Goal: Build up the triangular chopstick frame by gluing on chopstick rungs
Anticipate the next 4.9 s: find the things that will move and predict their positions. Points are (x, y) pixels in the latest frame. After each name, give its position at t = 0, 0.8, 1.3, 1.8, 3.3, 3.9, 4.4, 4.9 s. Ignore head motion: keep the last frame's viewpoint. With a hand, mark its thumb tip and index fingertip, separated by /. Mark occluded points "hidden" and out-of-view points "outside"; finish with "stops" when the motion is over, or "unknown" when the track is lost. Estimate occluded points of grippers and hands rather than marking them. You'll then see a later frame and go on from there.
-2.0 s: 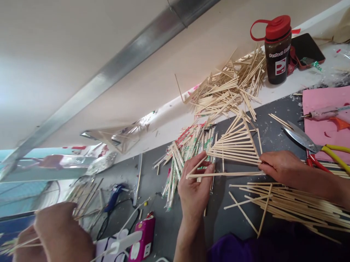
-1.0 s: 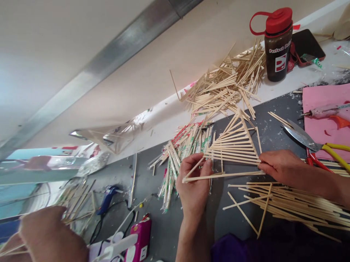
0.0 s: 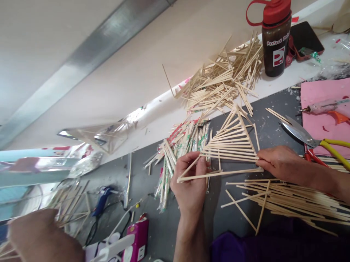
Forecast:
right hand: (256, 160)/(265, 168) (257, 161)/(264, 168) (258, 161)/(264, 168) (258, 162)/(264, 167) (256, 161)/(264, 168) (258, 160)/(264, 169) (267, 153)/(262, 158) (264, 161)/(260, 163)

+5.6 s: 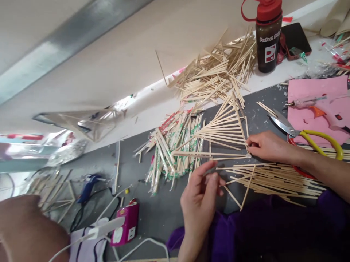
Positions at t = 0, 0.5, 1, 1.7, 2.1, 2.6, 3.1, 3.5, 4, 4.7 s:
left hand: (212, 174)/(210, 164) (226, 151)/(221, 144) (230, 143)/(227, 145) (230, 144)/(226, 144) (231, 144)/(225, 146) (230, 144)/(225, 148) stops
right hand: (250, 148)/(247, 151) (251, 149)/(249, 153) (250, 149)/(248, 153) (251, 150)/(250, 154) (249, 150)/(249, 154) (249, 152)/(253, 155) (249, 151)/(251, 153) stops

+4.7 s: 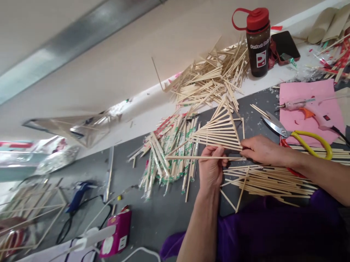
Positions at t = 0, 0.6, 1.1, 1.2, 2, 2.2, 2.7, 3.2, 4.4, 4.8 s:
pink hot glue gun: (308, 108) (308, 108) (308, 108) (308, 108) (308, 108) (308, 108) (308, 108) (308, 108) (325, 87) (288, 127)
right hand: (241, 153)/(244, 156) (241, 152)/(245, 157) (243, 153)/(246, 158) (244, 154)/(246, 157) (242, 152)/(246, 160) (242, 152)/(246, 159) (243, 153)/(244, 158) (263, 145)/(258, 147) (337, 92)/(310, 100) (292, 147)/(283, 137)

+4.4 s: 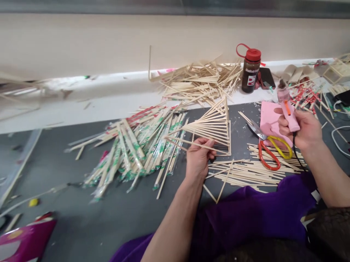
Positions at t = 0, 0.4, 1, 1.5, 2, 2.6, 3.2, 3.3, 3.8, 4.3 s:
pink hot glue gun: (287, 106) (265, 128) (257, 142) (256, 143) (255, 143) (254, 145) (255, 142) (257, 137) (287, 119) (286, 121)
right hand: (292, 110)/(279, 113) (267, 141)/(262, 135) (258, 154)/(255, 155) (255, 155)/(253, 152) (256, 155)/(254, 153) (255, 157)/(251, 152) (255, 155)/(253, 157) (260, 153)/(258, 157) (285, 125)/(287, 126) (285, 126)/(291, 132)

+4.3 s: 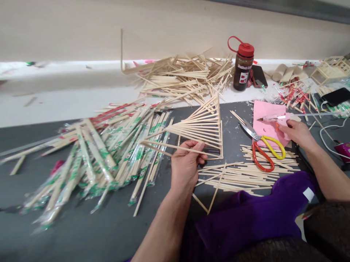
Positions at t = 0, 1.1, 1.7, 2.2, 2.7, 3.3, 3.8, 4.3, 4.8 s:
right hand: (278, 126)/(285, 132) (221, 153)/(221, 154) (220, 150)/(222, 155) (220, 149)/(222, 155) (220, 150)/(221, 156) (220, 150)/(220, 155) (223, 152)/(219, 154) (221, 151)/(219, 152) (220, 150)/(220, 154)

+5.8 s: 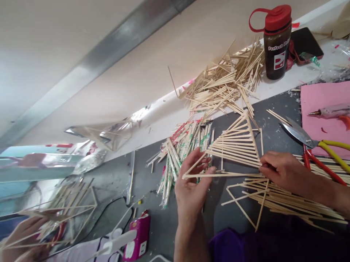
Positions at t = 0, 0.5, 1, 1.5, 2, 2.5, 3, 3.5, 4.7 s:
pink hot glue gun: (337, 114) (337, 114) (337, 114) (337, 114) (337, 114) (337, 114) (337, 114) (337, 114) outside
left hand: (214, 168)/(199, 150) (211, 161)/(204, 154) (210, 160)/(204, 154) (211, 158)/(204, 153) (210, 158)/(204, 154) (213, 156)/(205, 150) (213, 157)/(207, 152) (214, 158)/(206, 152) (217, 153)/(209, 145)
right hand: (263, 167)/(264, 173) (262, 168)/(265, 174) (262, 170)/(264, 173) (262, 167)/(263, 171) (263, 168)/(264, 172) (265, 163)/(266, 169) (265, 162)/(266, 168) (265, 162)/(265, 166) outside

